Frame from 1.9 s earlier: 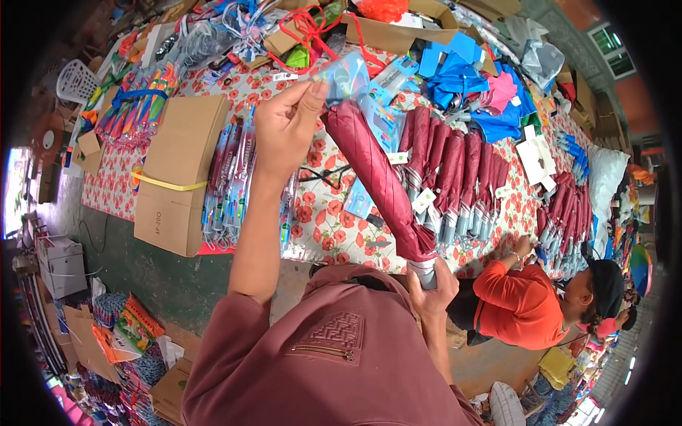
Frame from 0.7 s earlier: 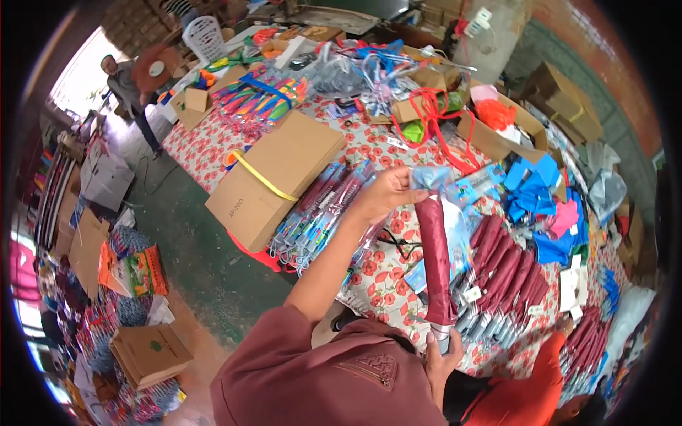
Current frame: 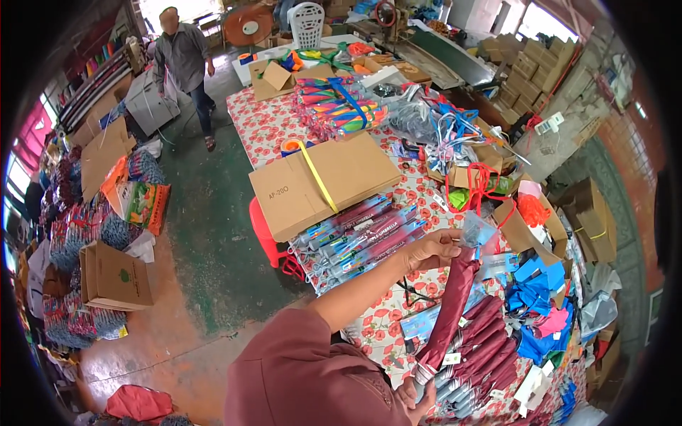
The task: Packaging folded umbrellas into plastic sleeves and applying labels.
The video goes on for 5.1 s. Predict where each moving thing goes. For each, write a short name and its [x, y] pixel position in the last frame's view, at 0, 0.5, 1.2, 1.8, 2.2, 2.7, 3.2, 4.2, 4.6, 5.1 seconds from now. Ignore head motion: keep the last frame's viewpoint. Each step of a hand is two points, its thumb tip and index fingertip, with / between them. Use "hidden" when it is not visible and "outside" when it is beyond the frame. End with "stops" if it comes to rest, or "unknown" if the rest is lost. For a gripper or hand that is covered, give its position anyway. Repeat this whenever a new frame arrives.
maroon folded umbrella: [448, 316] [442, 316] [447, 296] [446, 300] [425, 281] [393, 301] [393, 310] [409, 316] [411, 317] [433, 279]
clear and blue plastic sleeve: [480, 234] [476, 205] [463, 212] [457, 245] [432, 243] [411, 221] [420, 229] [437, 254] [436, 263] [441, 262]
left hand: [459, 256]/[476, 241] [451, 256]/[467, 237] [454, 256]/[461, 250] [446, 300]/[448, 298] [434, 313]/[440, 309] [429, 261]/[439, 255] [437, 279]/[444, 275] [448, 304]/[450, 306] [450, 316]/[454, 313] [450, 311]/[460, 307]
right hand: [434, 381]/[416, 374] [422, 370]/[410, 364] [414, 361]/[406, 357] [441, 357]/[421, 351] [421, 355]/[414, 348] [409, 365]/[393, 361] [429, 341]/[422, 331] [423, 340]/[425, 332] [425, 345]/[421, 341] [416, 355]/[410, 353]

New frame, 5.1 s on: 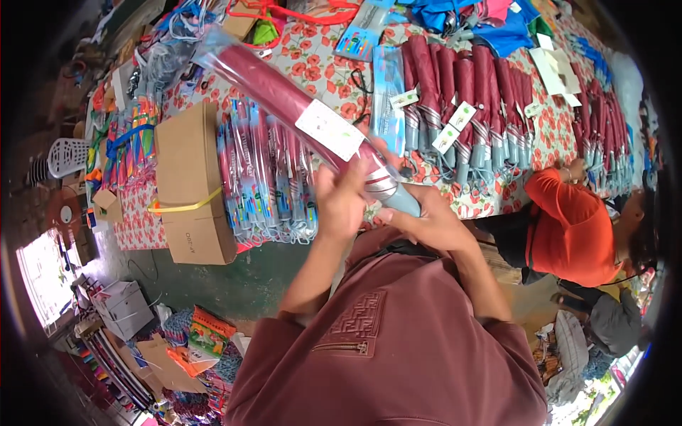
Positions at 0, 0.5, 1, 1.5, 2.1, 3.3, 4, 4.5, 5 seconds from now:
maroon folded umbrella: [318, 122] [320, 155] [236, 162] [240, 161] [240, 161] hidden hidden hidden hidden
clear and blue plastic sleeve: [298, 106] [316, 153] [236, 162] [240, 161] [240, 161] hidden hidden hidden hidden
maroon folded umbrella: hidden hidden hidden hidden hidden [444, 116] [412, 142] [406, 142] [392, 145]
clear and blue plastic sleeve: hidden hidden hidden [379, 107] [387, 109] [351, 75] [364, 35] [358, 35] [367, 56]
left hand: [348, 150]/[356, 126] [342, 161]/[338, 140] [245, 184]/[222, 173] [338, 160]/[336, 158] [364, 150]/[367, 149] [320, 70]/[332, 68] [306, 16]/[316, 23] [317, 70]/[308, 74] [314, 80]/[308, 45]
right hand: [387, 220]/[389, 209] [385, 231]/[383, 216] [377, 221]/[383, 208] [376, 216]/[382, 203] [416, 179]/[425, 163] [437, 203]/[435, 200] [470, 233]/[479, 207] [461, 230]/[472, 205] [440, 239]/[441, 222]

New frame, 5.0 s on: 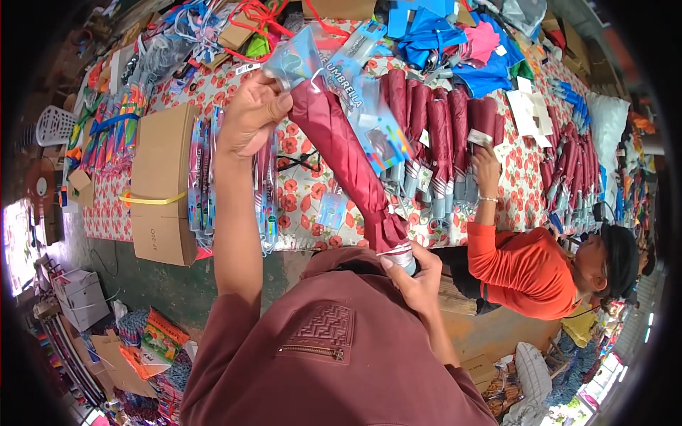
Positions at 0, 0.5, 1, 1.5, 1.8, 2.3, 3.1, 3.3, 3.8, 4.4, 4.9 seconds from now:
maroon folded umbrella: [354, 170] [329, 181] [311, 160] [295, 175] [304, 187] [315, 197] [321, 202] [318, 200] [314, 207] [285, 177] [287, 170]
clear and blue plastic sleeve: [343, 85] [287, 50] [247, 77] [230, 113] [249, 110] [267, 121] [276, 132] [271, 135] [261, 147] [241, 144] [279, 162]
left hand: [291, 101]/[292, 68] [260, 128]/[297, 70] [256, 107]/[274, 91] [266, 132]/[266, 116] [282, 142]/[284, 124] [298, 148]/[302, 141] [294, 146]/[313, 144] [298, 153]/[317, 148] [289, 164]/[303, 148] [274, 159]/[274, 146] [302, 171]/[303, 153]
right hand: [390, 262]/[393, 246] [386, 278]/[385, 279] [359, 246]/[356, 243] [351, 236]/[356, 225] [351, 200]/[338, 200] [342, 200]/[336, 182] [337, 225]/[337, 211] [334, 224]/[333, 215] [333, 231]/[327, 221] [341, 240]/[350, 226] [338, 252]/[338, 245]

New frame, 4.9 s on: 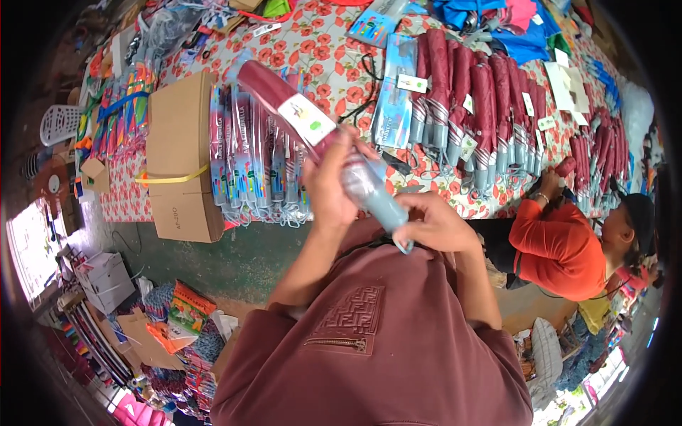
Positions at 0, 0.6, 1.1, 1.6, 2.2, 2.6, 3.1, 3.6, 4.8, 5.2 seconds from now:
maroon folded umbrella: [323, 138] [231, 129] [239, 138] [239, 138] [239, 138] [239, 138] hidden hidden hidden hidden
clear and blue plastic sleeve: [314, 130] [231, 129] [239, 138] [239, 138] [239, 138] [239, 138] hidden hidden hidden hidden
maroon folded umbrella: [438, 91] [438, 91] [438, 91] [438, 91] [441, 90] [448, 103] [449, 110] [411, 130] [401, 130] [380, 119]
clear and blue plastic sleeve: hidden [373, 150] [373, 150] [373, 140] [384, 124] [371, 98] [345, 47] [356, 3] [360, 42] [333, 16]
left hand: [345, 141]/[344, 120] [250, 163]/[225, 150] [345, 172]/[338, 173] [356, 184]/[346, 185] [367, 164]/[375, 162] [338, 106]/[350, 99] [300, 18]/[318, 14] [300, 8]/[304, 10] [318, 41]/[318, 33] [298, 52]/[298, 34]
right hand: [386, 232]/[385, 222] [378, 216]/[383, 200] [388, 213]/[392, 194] [401, 206]/[405, 190] [438, 139]/[446, 133] [440, 171]/[431, 164] [455, 227]/[462, 221] [460, 231]/[470, 213] [456, 217]/[467, 196] [438, 217]/[449, 194]

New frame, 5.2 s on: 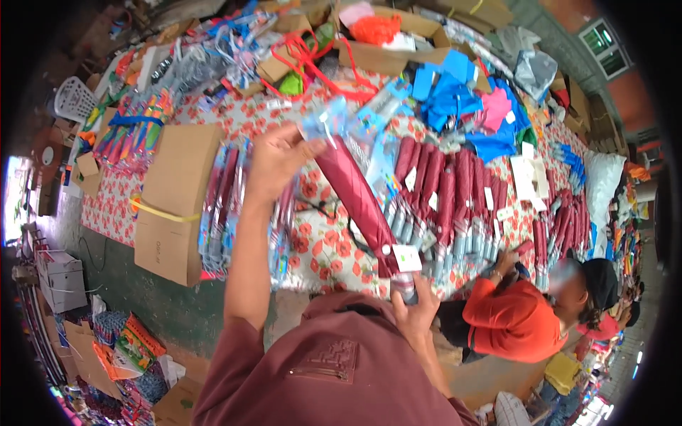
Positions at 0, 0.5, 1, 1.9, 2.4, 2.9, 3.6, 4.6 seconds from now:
maroon folded umbrella: [364, 211] [351, 214] [339, 214] [329, 237] [332, 246] [336, 243] [319, 206] [296, 201]
clear and blue plastic sleeve: [352, 128] [336, 126] [316, 126] [278, 150] [287, 161] [293, 178] [299, 175] [294, 199]
left hand: [318, 147]/[321, 131] [317, 157]/[325, 136] [298, 172]/[318, 149] [320, 196]/[325, 186] [323, 188]/[332, 193] [342, 216]/[346, 206] [349, 230]/[351, 211] [319, 221]/[318, 211]
right hand: [400, 293]/[410, 276] [374, 296]/[370, 287] [375, 299]/[356, 299] [359, 257]/[351, 254] [358, 267]/[354, 242] [359, 272]/[351, 253] [358, 293]/[362, 286] [342, 263]/[336, 260]

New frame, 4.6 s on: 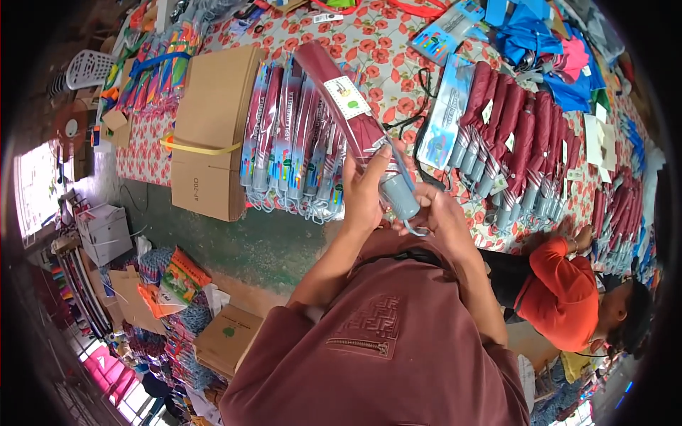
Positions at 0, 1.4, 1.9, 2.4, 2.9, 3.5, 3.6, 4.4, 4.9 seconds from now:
maroon folded umbrella: [355, 122] [253, 121] stops
clear and blue plastic sleeve: [352, 119] [253, 121] stops
maroon folded umbrella: [471, 112] [471, 112] [471, 112] [472, 110] [483, 119] [517, 154] [489, 166] [470, 170] [460, 162]
clear and blue plastic sleeve: [445, 112] [445, 112] [445, 112] [446, 109] [458, 103] [430, 48] [442, 53] [442, 40] [420, 37]
left hand: [386, 150]/[384, 136] [406, 158]/[397, 156] [418, 150]/[414, 147] [423, 144]/[422, 142] [434, 119]/[445, 115] [390, 26]/[401, 34] [401, 21]/[410, 30] [386, 17]/[401, 22] [425, 52]/[421, 43]
right hand: [411, 204]/[403, 198] [423, 217]/[426, 216] [435, 208]/[433, 207] [453, 159]/[466, 154] [470, 158]/[472, 164] [490, 258]/[498, 246] [487, 270]/[503, 253] [494, 263]/[515, 243] [481, 256]/[502, 236]

